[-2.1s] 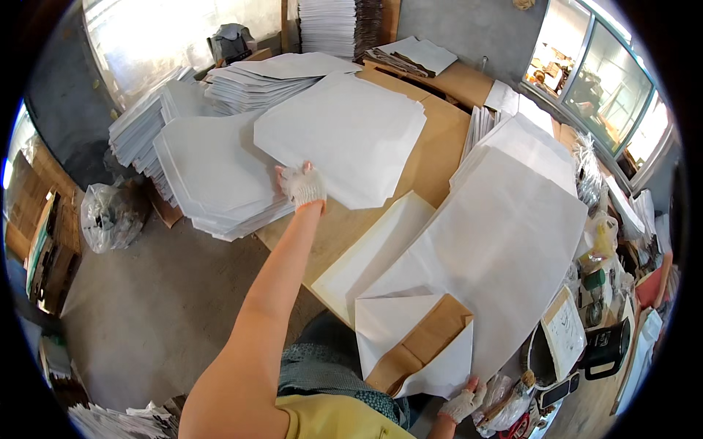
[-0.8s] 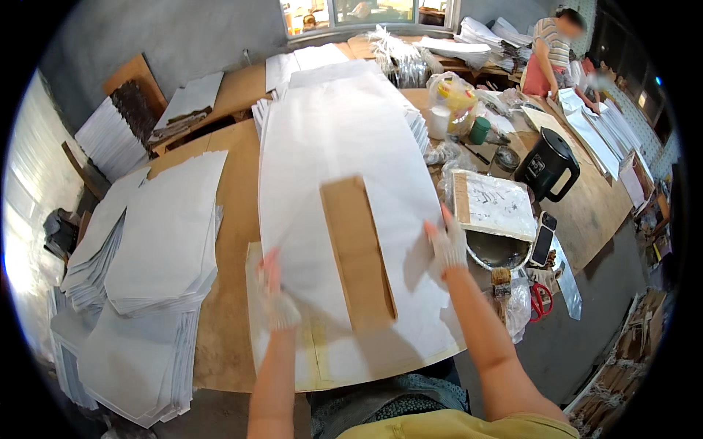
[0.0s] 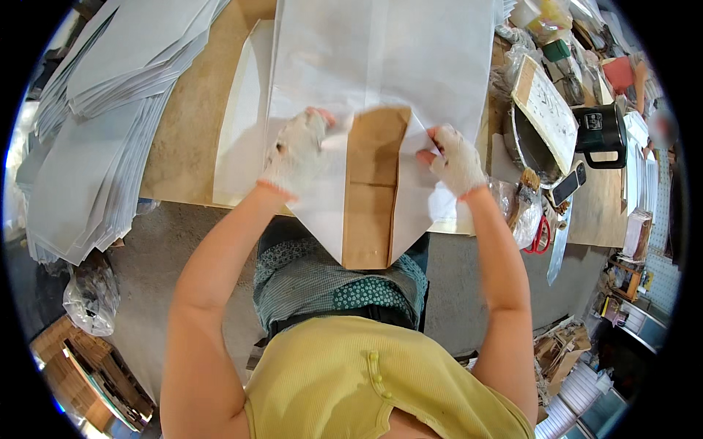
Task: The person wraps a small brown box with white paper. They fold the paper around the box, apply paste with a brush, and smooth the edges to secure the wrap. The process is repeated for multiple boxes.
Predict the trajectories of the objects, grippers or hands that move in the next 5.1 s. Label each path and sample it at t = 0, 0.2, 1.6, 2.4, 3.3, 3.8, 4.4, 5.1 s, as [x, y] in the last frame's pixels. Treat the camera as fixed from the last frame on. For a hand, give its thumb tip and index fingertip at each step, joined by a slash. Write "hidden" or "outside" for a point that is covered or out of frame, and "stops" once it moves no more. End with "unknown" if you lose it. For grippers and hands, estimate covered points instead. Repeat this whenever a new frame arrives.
white paper bag with brown lining: [373, 121] [373, 120] [369, 123] [367, 119] [375, 113] [375, 119] [377, 116] [368, 143]
left hand: [325, 159]/[329, 127] [345, 226]/[360, 179] [334, 158]/[335, 120] [337, 155]/[335, 119] [363, 129]/[351, 129] [365, 140]/[363, 132] [388, 126]/[376, 130] [328, 178]/[326, 164]
right hand: [424, 166]/[424, 130] [411, 215]/[403, 170] [350, 147]/[346, 143] [351, 145]/[347, 143] [405, 153]/[424, 136] [431, 157]/[429, 146] [410, 184]/[408, 174] [410, 217]/[408, 205]

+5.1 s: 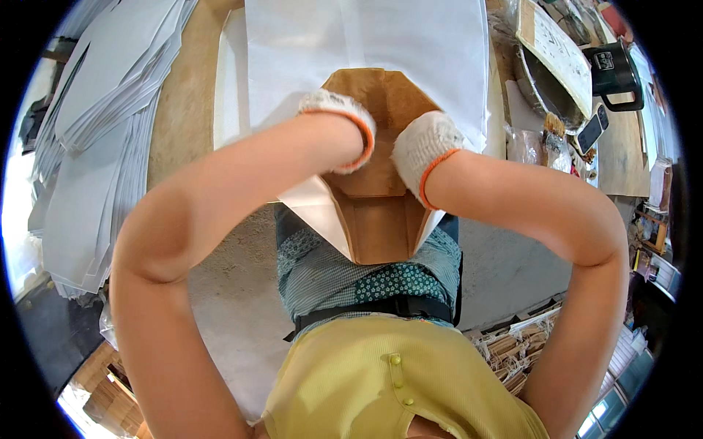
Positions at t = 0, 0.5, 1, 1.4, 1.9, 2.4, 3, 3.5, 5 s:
white paper bag with brown lining: [371, 110] [372, 126] [369, 119] [376, 77] [388, 43] [386, 44] [364, 91] [377, 102] [370, 110]
wooden paste brush: [555, 143] [555, 143] [555, 143] [555, 143] [587, 122] [569, 127] [428, 142] [444, 162] [401, 75]
left hand: [335, 154]/[330, 140] [315, 190]/[345, 144] [347, 187]/[339, 162] [333, 175]/[320, 150] [324, 201]/[318, 181] [346, 206]/[355, 186] [348, 195]/[325, 130] [365, 127]/[349, 120] [365, 125]/[330, 87]
right hand: [430, 183]/[426, 170] [451, 181]/[452, 169] [429, 161]/[439, 154] [527, 173]/[518, 156] [585, 116]/[584, 118] [579, 121]/[572, 124] [420, 148]/[410, 138] [434, 155]/[429, 149] [435, 78]/[411, 67]

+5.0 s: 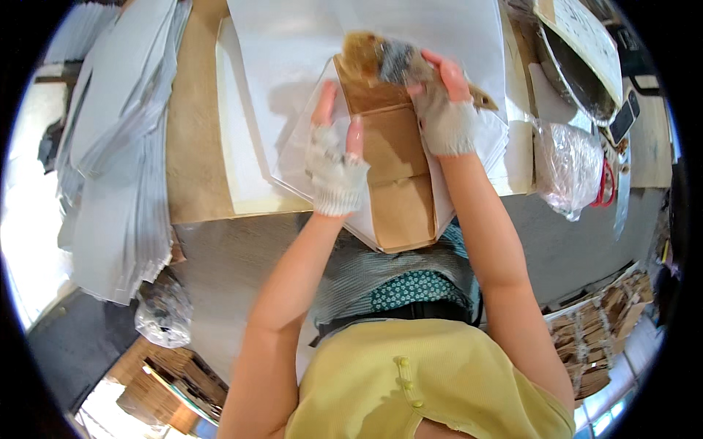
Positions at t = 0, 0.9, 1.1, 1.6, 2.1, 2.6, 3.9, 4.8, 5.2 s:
white paper bag with brown lining: [379, 110] [374, 106] [368, 87] [381, 87] [390, 76] [389, 93] [397, 97] [371, 102] [376, 106]
wooden paste brush: [409, 68] [431, 142] [471, 93] [435, 215] [448, 204] [449, 179] [512, 153] [427, 87] [396, 48]
left hand: [374, 127]/[333, 88] [380, 202]/[374, 180] [347, 174]/[339, 159] [367, 119]/[357, 111] [379, 115]/[365, 110] [375, 120]/[365, 110] [422, 121]/[376, 110] [371, 101]/[345, 67] [394, 121]/[334, 70]
right hand: [448, 68]/[421, 56] [461, 108]/[430, 114] [506, 96]/[475, 88] [455, 249]/[444, 253] [463, 223]/[436, 208] [438, 185]/[447, 169] [478, 176]/[495, 168] [480, 86]/[443, 66] [442, 49]/[408, 36]

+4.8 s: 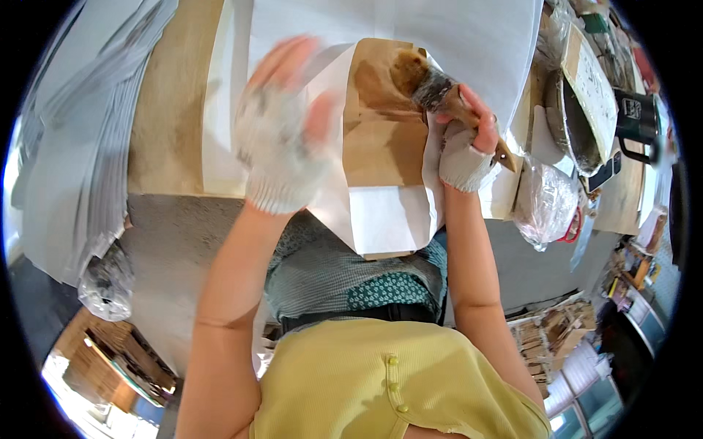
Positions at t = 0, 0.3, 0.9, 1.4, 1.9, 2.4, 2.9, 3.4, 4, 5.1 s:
white paper bag with brown lining: [384, 99] [394, 106] [388, 108] [391, 101] [392, 107] [399, 78] [387, 71] [385, 58] [390, 65] [390, 106]
wooden paste brush: [448, 101] [432, 56] [451, 198] [437, 246] [483, 232] [398, 249] [431, 65] [435, 97] [566, 194] [566, 194]
left hand: [412, 105]/[385, 59] [409, 125]/[361, 57] [327, 126]/[341, 73] [338, 93]/[345, 55] [335, 93]/[342, 63] [330, 110]/[337, 69] [324, 136]/[325, 102] [325, 134]/[323, 102] [315, 114]/[308, 79] [321, 216]/[344, 188]
right hand: [497, 115]/[465, 85] [477, 72]/[442, 47] [453, 189]/[435, 178] [438, 258]/[436, 247] [450, 236]/[460, 241] [399, 231]/[414, 239] [429, 51]/[420, 70] [441, 90]/[446, 72] [473, 117]/[470, 99] [439, 211]/[441, 205]

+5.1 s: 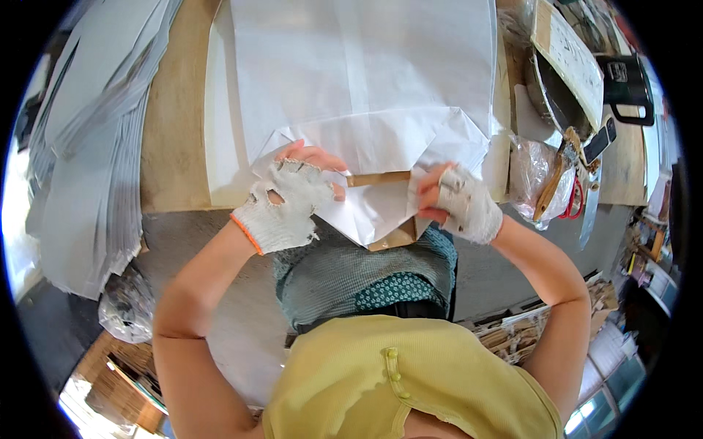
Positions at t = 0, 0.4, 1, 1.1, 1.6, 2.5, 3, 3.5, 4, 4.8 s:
white paper bag with brown lining: [368, 110] [349, 85] [356, 80] [360, 75] [357, 79] [353, 96] [361, 92] [356, 96] [356, 101] [353, 92]
left hand: [317, 221]/[335, 193] [330, 153]/[326, 153] [334, 151]/[328, 151] [333, 151]/[329, 152] [337, 132]/[325, 129] [338, 189]/[335, 139] [358, 198]/[368, 154] [359, 191]/[369, 148] [349, 171]/[363, 139] [339, 159]/[348, 126]
right hand: [430, 203]/[430, 197] [417, 144]/[421, 140] [420, 148]/[426, 142] [419, 148]/[424, 143] [410, 131]/[420, 126] [357, 177]/[347, 144] [446, 164]/[441, 157] [419, 162]/[429, 158] [417, 163]/[424, 164] [399, 159]/[410, 153]

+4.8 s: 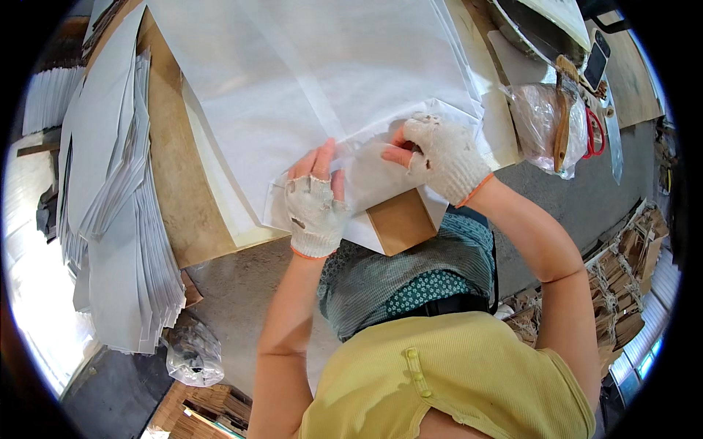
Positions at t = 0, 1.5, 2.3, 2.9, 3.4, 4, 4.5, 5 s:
white paper bag with brown lining: [324, 104] [327, 106] [329, 113] [333, 113] [332, 107] [332, 101] [330, 106] [258, 6]
left hand: [336, 173]/[330, 140] [364, 203]/[349, 152] [393, 199]/[370, 144] [394, 194]/[371, 141] [390, 192]/[369, 139] [359, 212]/[319, 165] [302, 214]/[265, 184] [205, 183]/[204, 162]
right hand: [393, 155]/[403, 145] [460, 134]/[458, 121] [428, 150]/[463, 176] [429, 146]/[441, 176] [438, 154]/[462, 171] [399, 173]/[396, 116] [467, 130]/[469, 92] [464, 98]/[468, 88]

